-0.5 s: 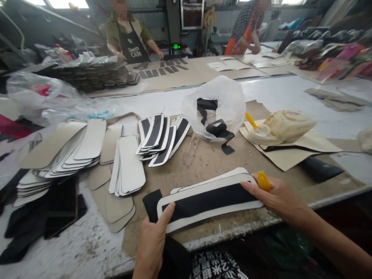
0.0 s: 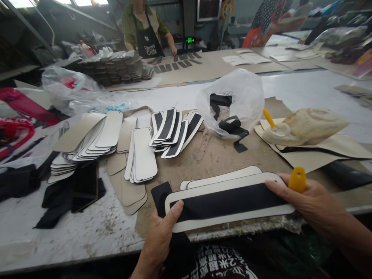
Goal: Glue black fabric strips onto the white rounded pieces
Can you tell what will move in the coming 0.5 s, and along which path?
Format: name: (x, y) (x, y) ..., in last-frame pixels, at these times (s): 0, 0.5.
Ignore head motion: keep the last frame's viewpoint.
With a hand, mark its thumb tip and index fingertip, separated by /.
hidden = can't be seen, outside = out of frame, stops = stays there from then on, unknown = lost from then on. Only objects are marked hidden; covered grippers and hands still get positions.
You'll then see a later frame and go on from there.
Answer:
right hand: (265, 182)/(268, 191) (263, 179)/(261, 182)

